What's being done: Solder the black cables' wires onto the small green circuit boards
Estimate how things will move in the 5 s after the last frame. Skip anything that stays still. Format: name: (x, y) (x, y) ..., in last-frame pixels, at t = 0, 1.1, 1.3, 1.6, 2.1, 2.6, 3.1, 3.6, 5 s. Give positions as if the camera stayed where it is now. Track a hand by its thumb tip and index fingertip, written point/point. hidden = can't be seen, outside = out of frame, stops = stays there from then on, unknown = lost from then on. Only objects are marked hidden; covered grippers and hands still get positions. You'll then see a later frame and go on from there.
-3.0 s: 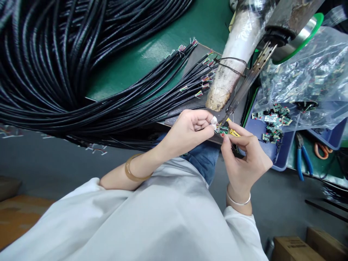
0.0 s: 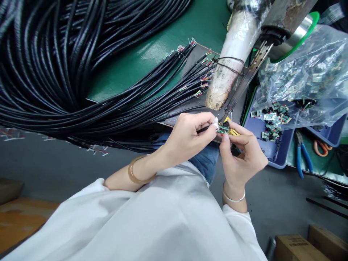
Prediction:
black cable: (203, 129) (193, 150) (155, 159) (141, 158) (197, 143) (199, 144) (196, 145) (198, 136) (202, 131)
small green circuit board: (223, 130) (218, 146) (222, 162) (226, 163) (227, 139) (227, 135) (226, 141) (222, 133) (223, 129)
thin silver solder wire: hidden hidden (278, 143) (257, 121) (246, 119) (231, 117) (230, 123) hidden hidden
left hand: (215, 127)/(214, 135) (206, 151)/(206, 150) (207, 162)/(207, 163) (215, 164)/(206, 166) (216, 147)/(215, 147) (215, 145)/(217, 143) (217, 147)/(216, 148) (215, 136)/(213, 139) (215, 133)/(211, 135)

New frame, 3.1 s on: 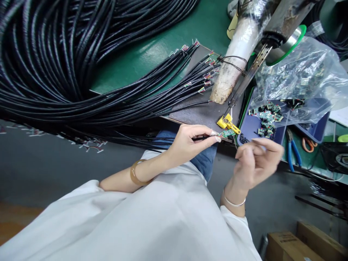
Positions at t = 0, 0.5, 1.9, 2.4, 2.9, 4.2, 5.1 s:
black cable: (199, 138) (201, 130) (205, 125) (202, 150) (201, 124) hidden hidden
small green circuit board: (227, 134) (224, 126) (224, 123) (220, 152) (213, 121) hidden hidden
black cable: (197, 104) (197, 104) (197, 104) (197, 104) (198, 107) (204, 133) (208, 139)
small green circuit board: hidden hidden hidden hidden (261, 131) (234, 127) (243, 134)
left hand: (220, 139)/(218, 141) (217, 129)/(215, 132) (217, 126)/(214, 128) (213, 149)/(211, 154) (206, 122)/(209, 121) (222, 135)/(219, 134) (220, 138)/(218, 143)
right hand: (243, 145)/(251, 138) (226, 136)/(226, 141) (228, 131)/(230, 133) unknown

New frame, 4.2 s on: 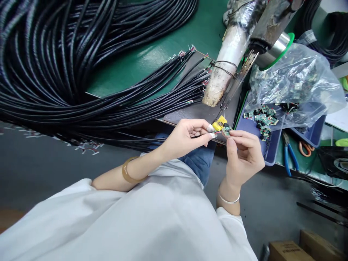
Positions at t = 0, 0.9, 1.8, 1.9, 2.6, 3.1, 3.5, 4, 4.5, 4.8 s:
black cable: (197, 136) (201, 141) (193, 140) (193, 140) (192, 136) (193, 140) (193, 137) (194, 143) (194, 139) (192, 135)
small green circuit board: (227, 130) (236, 136) (216, 136) (211, 135) (218, 137) (216, 134) (217, 135) (209, 136) (216, 136) (216, 134)
left hand: (215, 138)/(212, 137) (213, 141)/(212, 145) (210, 143)/(204, 147) (212, 143)/(205, 148) (209, 136)/(201, 140) (211, 144)/(206, 144) (210, 140)/(206, 139) (212, 148)/(204, 151) (209, 141)/(206, 142) (209, 135)/(204, 138)
right hand: (228, 139)/(229, 140) (235, 141)/(240, 143) (220, 139)/(223, 141) (220, 139)/(223, 141) (219, 148)/(223, 150) (222, 141)/(224, 143) (224, 140)/(227, 144) (218, 139)/(221, 142) (222, 142)/(225, 144) (214, 145)/(218, 145)

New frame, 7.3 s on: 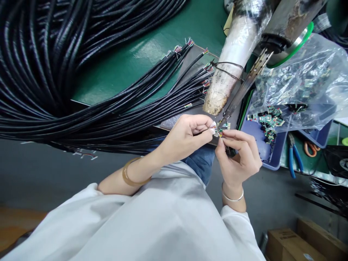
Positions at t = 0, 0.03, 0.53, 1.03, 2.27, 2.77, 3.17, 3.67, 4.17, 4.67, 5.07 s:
black cable: (199, 133) (199, 133) (199, 132) (198, 133) (190, 144) (192, 149) (192, 151) (194, 150) (193, 151) stops
small green circuit board: (224, 127) (224, 127) (224, 128) (220, 129) (223, 147) (215, 147) stops
thin silver solder wire: hidden hidden hidden hidden hidden hidden hidden (236, 124) (226, 133) (231, 141) (226, 137)
left hand: (217, 132)/(211, 139) (217, 132)/(212, 139) (215, 135)/(210, 140) (212, 135)/(210, 141) (212, 149)/(206, 146) (207, 152)/(203, 151) (210, 154)/(206, 151) (212, 150)/(209, 152) (212, 153)/(207, 157) (210, 150)/(203, 158) (209, 152)/(202, 155)
right hand: (221, 139)/(221, 143) (221, 140)/(221, 143) (221, 139)/(221, 142) (220, 140)/(220, 143) (229, 144)/(231, 148) unknown

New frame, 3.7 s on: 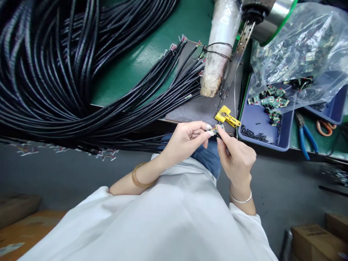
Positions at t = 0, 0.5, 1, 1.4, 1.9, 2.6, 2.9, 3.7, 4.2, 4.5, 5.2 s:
black cable: (198, 136) (197, 136) (195, 135) (195, 135) (197, 125) (199, 113) (201, 113) (201, 116) stops
small green circuit board: (219, 130) (217, 133) (220, 133) (218, 131) (218, 122) (222, 113) stops
thin silver solder wire: (235, 105) (226, 117) (232, 123) (226, 119) (227, 105) hidden hidden hidden hidden hidden hidden
left hand: (214, 133)/(212, 137) (215, 136)/(211, 141) (212, 133)/(207, 142) (212, 136)/(206, 139) (211, 124)/(209, 130) (217, 114)/(212, 119) (216, 113)/(211, 120) (215, 116)/(210, 122) (214, 117)/(210, 122) (215, 120)/(209, 124) (215, 116)/(210, 120)
right hand: (219, 143)/(216, 127) (219, 140)/(215, 128) (220, 146)/(214, 139) (235, 139)/(239, 134) (220, 133)/(221, 134) (222, 124)/(224, 123) (223, 124)/(224, 122) (222, 125)/(224, 125) (221, 125)/(223, 127) (222, 125)/(224, 127) (222, 123)/(223, 124)

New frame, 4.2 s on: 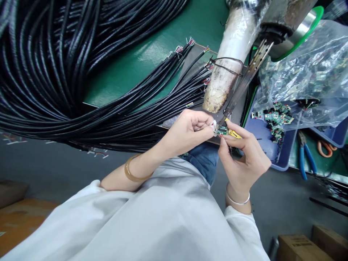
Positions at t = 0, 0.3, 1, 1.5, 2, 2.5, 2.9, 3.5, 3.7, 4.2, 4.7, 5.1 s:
black cable: (200, 129) (200, 130) (201, 130) (201, 130) (201, 130) (203, 126) (202, 131) (191, 138) (194, 144) (194, 143) (198, 147) (196, 142)
small green circuit board: (222, 131) (223, 132) (223, 130) (223, 130) (222, 132) (225, 129) (223, 132) (218, 144) (224, 147) (220, 141) (218, 146) (220, 141)
thin silver solder wire: hidden hidden hidden hidden hidden hidden hidden (224, 125) (237, 124) (230, 129) (232, 129) (228, 136)
left hand: (215, 132)/(211, 137) (215, 135)/(209, 139) (216, 132)/(211, 135) (217, 132)/(213, 137) (214, 136)/(209, 138) (217, 133)/(212, 134) (214, 135)/(209, 138) (211, 141)/(207, 148) (213, 148)/(212, 149) (212, 143)/(210, 147) (215, 152)/(211, 154) (215, 142)/(212, 146)
right hand: (221, 141)/(223, 144) (222, 141)/(224, 143) (223, 138)/(224, 142) (221, 141)/(223, 147) (222, 141)/(223, 143) (224, 138)/(225, 141) (225, 139)/(227, 143) (221, 149)/(225, 152) (235, 151)/(237, 141) (225, 155)/(220, 146) (219, 153)/(213, 145) (237, 151)/(243, 148)

